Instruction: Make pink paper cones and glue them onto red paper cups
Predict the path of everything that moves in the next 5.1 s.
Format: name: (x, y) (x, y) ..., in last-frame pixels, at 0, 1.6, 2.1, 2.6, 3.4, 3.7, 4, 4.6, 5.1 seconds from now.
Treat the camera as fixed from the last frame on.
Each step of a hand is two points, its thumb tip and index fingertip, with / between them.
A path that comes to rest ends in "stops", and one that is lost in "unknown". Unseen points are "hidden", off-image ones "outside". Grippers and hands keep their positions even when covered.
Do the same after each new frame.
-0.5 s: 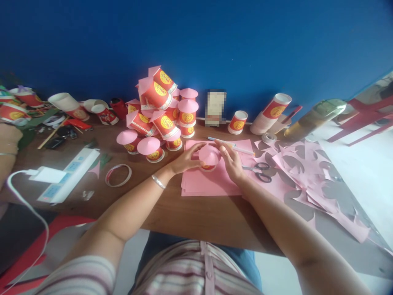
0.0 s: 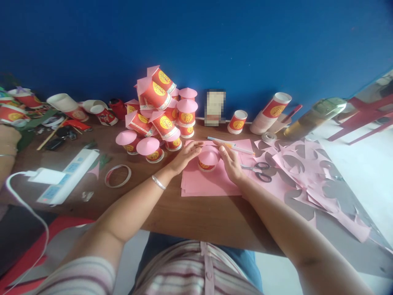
left hand: (202, 149)/(204, 144) (209, 156)/(204, 148) (198, 143)/(199, 144) (200, 145)/(200, 144) (204, 145)/(202, 150) (203, 145)/(201, 151) (203, 146)/(199, 151) stops
right hand: (220, 146)/(212, 141) (202, 164)/(205, 148) (203, 165)/(207, 148) (212, 163)/(208, 151) (215, 150)/(222, 160) stops

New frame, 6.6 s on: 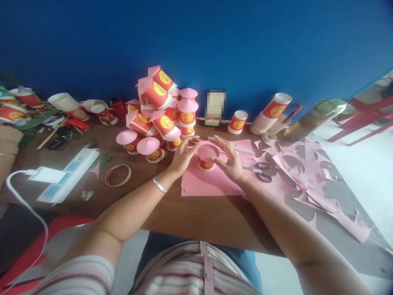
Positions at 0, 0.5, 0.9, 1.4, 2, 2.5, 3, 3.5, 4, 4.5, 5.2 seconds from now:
left hand: (200, 144)/(200, 140) (204, 153)/(209, 145) (204, 153)/(208, 147) (205, 154)/(208, 146) (205, 154)/(210, 145) (204, 151)/(209, 145) (204, 148)/(203, 143) (203, 146)/(202, 145) (204, 150)/(204, 146) (205, 155)/(205, 145) (205, 153)/(206, 145)

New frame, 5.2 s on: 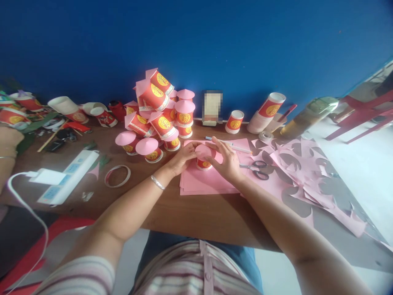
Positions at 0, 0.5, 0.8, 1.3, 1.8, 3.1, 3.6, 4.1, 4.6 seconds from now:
right hand: (205, 155)/(210, 136) (204, 156)/(210, 136) (204, 156)/(210, 137) (205, 156)/(210, 137) (213, 145)/(212, 137) (207, 157)/(209, 136) (205, 159)/(209, 137) (209, 155)/(211, 135) (206, 161)/(209, 135)

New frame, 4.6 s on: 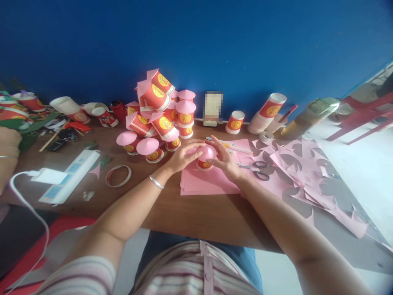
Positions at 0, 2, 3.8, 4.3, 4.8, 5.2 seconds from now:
red paper cup with pink cone top: (206, 157) (206, 156) hidden (206, 155) (203, 152) (188, 160)
left hand: (203, 153)/(206, 146) (206, 164)/(207, 138) (206, 167)/(201, 135) (210, 165)/(207, 147) (208, 160)/(203, 146) (194, 169)/(187, 151)
right hand: (206, 161)/(210, 135) (204, 167)/(203, 147) unknown

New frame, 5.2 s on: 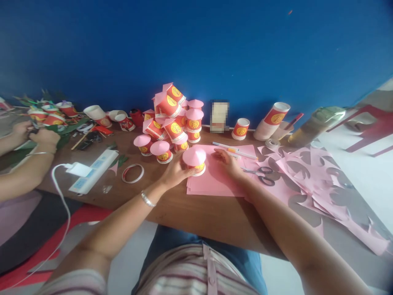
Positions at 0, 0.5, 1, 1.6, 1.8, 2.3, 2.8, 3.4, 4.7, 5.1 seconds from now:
red paper cup with pink cone top: (195, 161) (143, 165) (142, 158) (143, 156) stops
roll of white tape: (133, 173) (133, 173) (133, 173) (133, 173) (133, 173) (133, 173) (133, 173) (133, 173) (128, 182) (159, 180)
left hand: (200, 169)/(194, 153) (149, 170)/(140, 161) (148, 162)/(138, 156) (150, 159)/(138, 156) (151, 160)/(139, 156) (145, 163)/(131, 156) (209, 173)/(213, 170) (218, 168)/(220, 157) (134, 189)/(136, 182) (160, 186)/(164, 181)
right hand: (214, 162)/(212, 151) (214, 163)/(211, 154) (213, 163)/(210, 154) (214, 163)/(210, 155) (214, 163)/(210, 155) (215, 163)/(210, 155) (219, 160)/(212, 154) (222, 156)/(220, 151) (226, 155)/(222, 153) (223, 154)/(220, 150)

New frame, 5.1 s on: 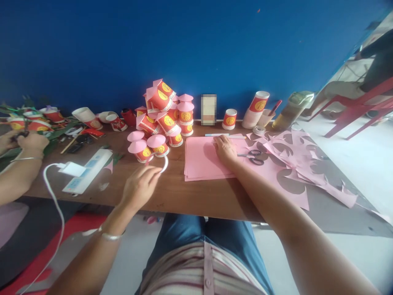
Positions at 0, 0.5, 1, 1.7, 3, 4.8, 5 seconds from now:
roll of white tape: (157, 165) (201, 158) (202, 157) (202, 158) (188, 139) (184, 136) (183, 134)
partly cut pink paper sheet: (268, 173) (268, 173) (268, 173) (273, 172) (229, 158) hidden (215, 154)
left hand: (158, 175)/(162, 171) (201, 165)/(202, 165) (200, 165)/(201, 165) (199, 165)/(201, 166) (187, 152)/(187, 151) (183, 147)/(182, 147) (183, 148)/(183, 147)
right hand: (215, 144)/(213, 141) (214, 145)/(212, 143) (227, 144)/(223, 138) (266, 181)/(255, 173) (218, 169)/(215, 170) unknown

